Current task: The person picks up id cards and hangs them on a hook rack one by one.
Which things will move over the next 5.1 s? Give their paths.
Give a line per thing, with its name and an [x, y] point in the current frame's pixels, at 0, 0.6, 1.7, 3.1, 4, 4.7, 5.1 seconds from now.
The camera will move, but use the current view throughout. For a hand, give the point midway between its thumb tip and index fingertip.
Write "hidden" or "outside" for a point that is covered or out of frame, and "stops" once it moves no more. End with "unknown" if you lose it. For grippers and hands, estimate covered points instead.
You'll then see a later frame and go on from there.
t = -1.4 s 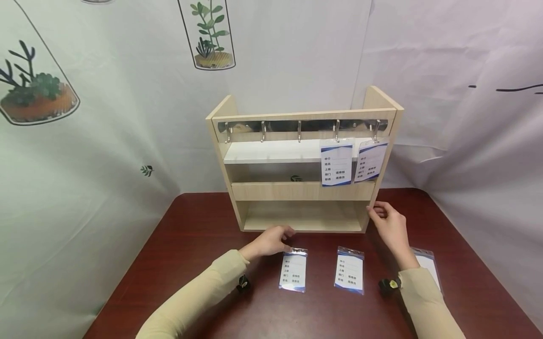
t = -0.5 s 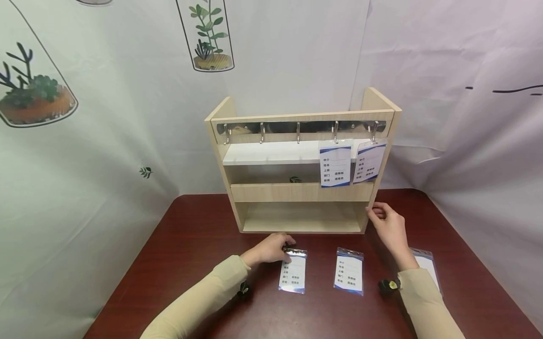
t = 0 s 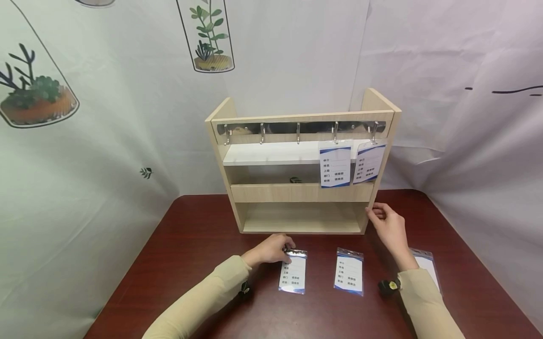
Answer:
blue and white ID card: [294, 271] [293, 271] [292, 271] [290, 230] [296, 187] [302, 166] [301, 165]
left hand: [289, 259] [289, 259] [287, 253] [285, 213] [289, 170] [292, 143] [293, 138]

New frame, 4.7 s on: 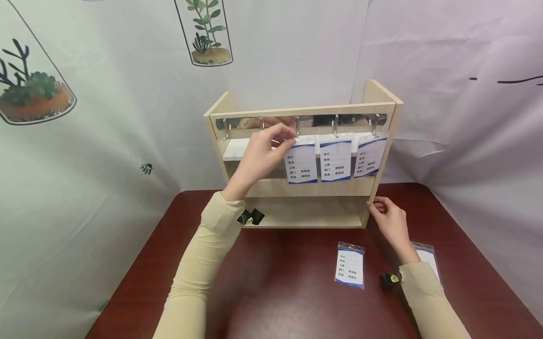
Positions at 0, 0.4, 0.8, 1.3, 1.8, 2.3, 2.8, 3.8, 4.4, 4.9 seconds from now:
left hand: [292, 138] [292, 133] [292, 134] [293, 134] [293, 133] [293, 133] [293, 134] [287, 140] [283, 161] [287, 188]
right hand: [370, 202] [370, 202] [370, 202] [370, 203] [370, 203] [369, 203] [370, 203] [370, 204] [373, 196] [377, 184]

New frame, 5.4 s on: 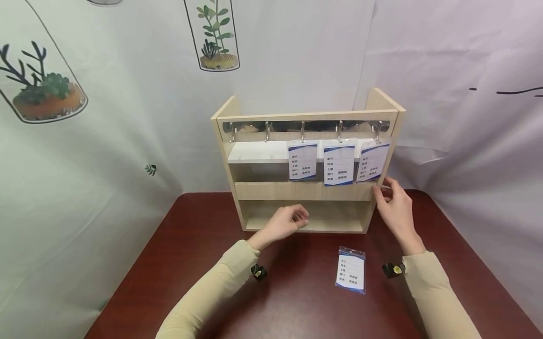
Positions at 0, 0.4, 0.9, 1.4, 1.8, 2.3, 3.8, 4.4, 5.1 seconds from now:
blue and white ID card: [350, 270] [350, 270] [350, 270] [350, 270] [350, 271] [350, 270] [346, 269] [334, 260] [298, 230]
left hand: [305, 222] [317, 239] [331, 246] [340, 246] [342, 252] [342, 255] [339, 251] [327, 240] [287, 211]

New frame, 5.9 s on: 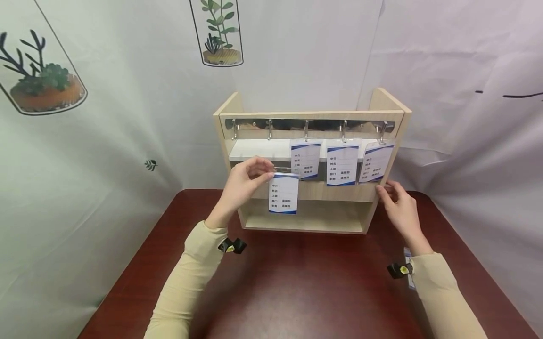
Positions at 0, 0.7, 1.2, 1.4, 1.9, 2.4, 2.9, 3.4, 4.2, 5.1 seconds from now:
blue and white ID card: [283, 192] [273, 165] [270, 165] [270, 166] [270, 167] [269, 164] stops
left hand: [270, 171] [255, 140] [251, 138] [253, 137] [254, 137] [254, 138] [255, 137] [254, 137] [254, 137] [243, 143]

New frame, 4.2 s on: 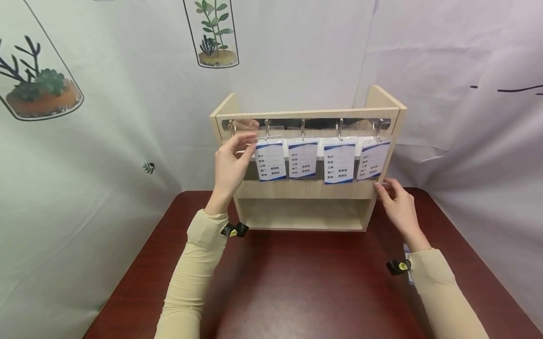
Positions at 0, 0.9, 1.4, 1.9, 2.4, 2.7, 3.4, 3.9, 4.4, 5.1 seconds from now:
left hand: [251, 138] [240, 144] [216, 150] [211, 164] [220, 178] [224, 183] [227, 184] stops
right hand: [378, 182] [378, 182] [378, 181] [379, 181] [378, 182] [378, 182] [378, 182] [379, 182] [402, 184] [431, 219]

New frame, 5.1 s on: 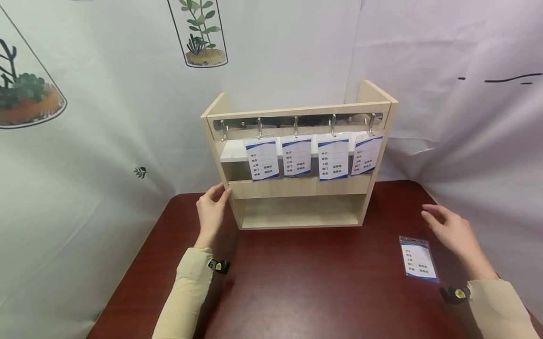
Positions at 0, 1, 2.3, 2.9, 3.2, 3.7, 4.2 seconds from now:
blue and white ID card: [418, 259] [416, 260] [416, 261] [417, 258] [415, 257] [411, 254] [397, 246]
right hand: [425, 210] [417, 240] [423, 250] [425, 241] [425, 237] [420, 231] [407, 223]

